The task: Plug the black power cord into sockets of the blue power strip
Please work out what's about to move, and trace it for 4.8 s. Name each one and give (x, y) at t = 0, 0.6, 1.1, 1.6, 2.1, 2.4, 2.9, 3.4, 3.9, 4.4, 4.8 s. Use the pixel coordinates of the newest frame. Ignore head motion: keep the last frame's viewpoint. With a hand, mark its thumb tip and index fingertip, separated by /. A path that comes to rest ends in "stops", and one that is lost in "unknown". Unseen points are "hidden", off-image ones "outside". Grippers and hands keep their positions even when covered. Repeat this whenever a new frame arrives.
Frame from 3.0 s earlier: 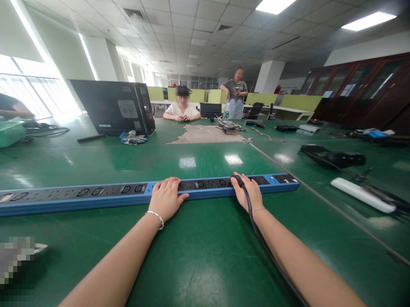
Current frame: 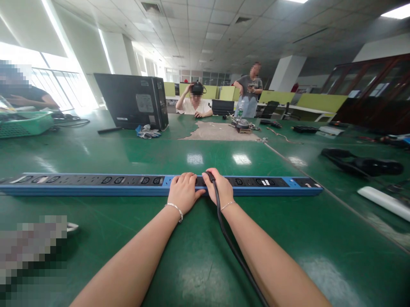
black power cord: (222, 229) (208, 230) (210, 231) (207, 229) (208, 230) (206, 228) (206, 227) (206, 226) (181, 220) (149, 224) (152, 227)
left hand: (203, 190)/(197, 177) (200, 188)/(198, 179) (205, 192)/(210, 173) (209, 188)/(213, 182) (203, 186)/(213, 179) (203, 186)/(214, 180) (206, 185)/(212, 179) (207, 182)/(211, 178) (185, 169)/(182, 159) (165, 178)/(163, 169) (168, 181)/(168, 173)
right hand: (204, 174)/(205, 172) (200, 177)/(203, 175) (204, 183)/(203, 174) (210, 192)/(211, 177) stops

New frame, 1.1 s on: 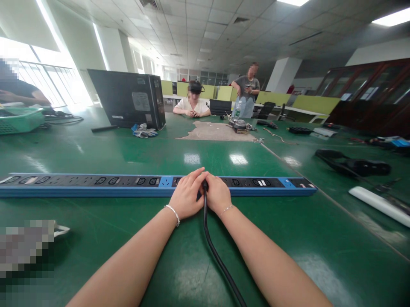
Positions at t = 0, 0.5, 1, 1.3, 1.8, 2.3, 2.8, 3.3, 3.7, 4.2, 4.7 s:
black power cord: (206, 232) (204, 230) (204, 231) (203, 229) (203, 228) (203, 227) (177, 221) (144, 226) (148, 228) (152, 230) (153, 229)
left hand: (202, 193)/(208, 173) (206, 189)/(211, 183) (201, 186)/(210, 180) (200, 186)/(211, 180) (203, 185)/(210, 180) (204, 182)/(208, 178) (182, 170)/(179, 159) (162, 178)/(160, 169) (165, 181)/(164, 173) (166, 184)/(165, 175) (167, 184)/(165, 176)
right hand: (202, 183)/(200, 175) (207, 193)/(208, 177) stops

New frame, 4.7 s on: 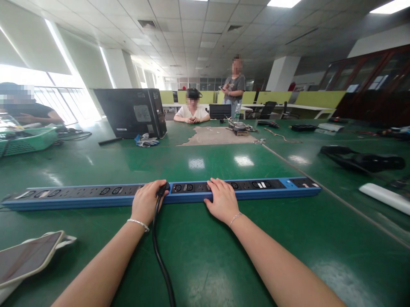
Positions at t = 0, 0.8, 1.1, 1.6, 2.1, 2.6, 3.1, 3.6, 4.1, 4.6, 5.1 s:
black power cord: (154, 237) (144, 234) (105, 240) (105, 242) (105, 241) (107, 244) (110, 250) (113, 250) (111, 247) (115, 242) (115, 240)
left hand: (166, 192)/(165, 184) (152, 184)/(148, 175) (118, 185)/(113, 177) (123, 188)/(120, 180) (126, 190)/(125, 181) stops

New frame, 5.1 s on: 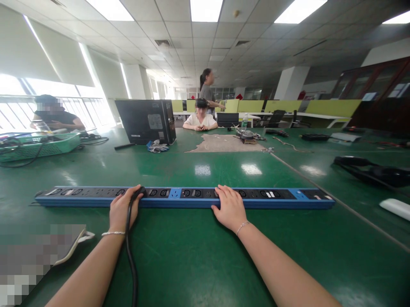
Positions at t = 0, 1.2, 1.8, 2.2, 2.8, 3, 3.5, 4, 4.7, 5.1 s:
black power cord: (127, 239) (155, 240) (157, 243) stops
left hand: (141, 193)/(139, 186) (171, 193)/(171, 183) (170, 197)/(175, 186) (174, 199)/(175, 188) (177, 196)/(176, 188) (176, 197)/(176, 189) (178, 196)/(176, 190) (178, 195)/(178, 188) stops

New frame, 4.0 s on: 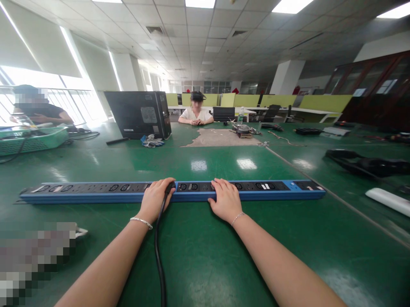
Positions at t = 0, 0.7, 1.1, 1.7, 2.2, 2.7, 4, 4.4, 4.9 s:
black power cord: (157, 237) (156, 236) (155, 236) (156, 237) (154, 236) (155, 236) (163, 232) (186, 232) (195, 232)
left hand: (174, 189)/(173, 182) (174, 190)/(173, 184) (174, 189)/(174, 181) (174, 190)/(172, 183) (173, 188)/(173, 181) (173, 189)/(172, 181) (188, 185)/(188, 175) (203, 184)/(204, 175) (205, 186)/(205, 178)

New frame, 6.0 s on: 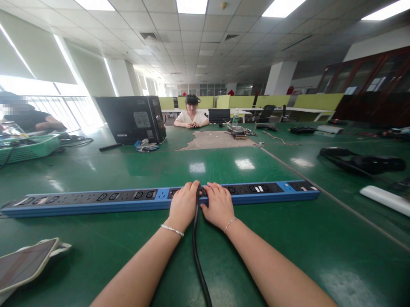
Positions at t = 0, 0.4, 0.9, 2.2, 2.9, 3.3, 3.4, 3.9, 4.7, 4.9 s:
left hand: (198, 193)/(200, 185) (200, 195)/(201, 186) (193, 200)/(197, 185) (195, 198)/(195, 189) (195, 197)/(195, 188) (195, 197)/(195, 189) (195, 197)/(195, 190) (195, 198)/(195, 191) stops
right hand: (204, 204)/(204, 188) (204, 203)/(203, 185) (197, 202)/(189, 192) (199, 200)/(191, 192) (198, 200)/(191, 193) (198, 199)/(191, 192) (198, 198)/(191, 192) (199, 197)/(192, 186) (200, 194)/(192, 188) (201, 194)/(192, 188)

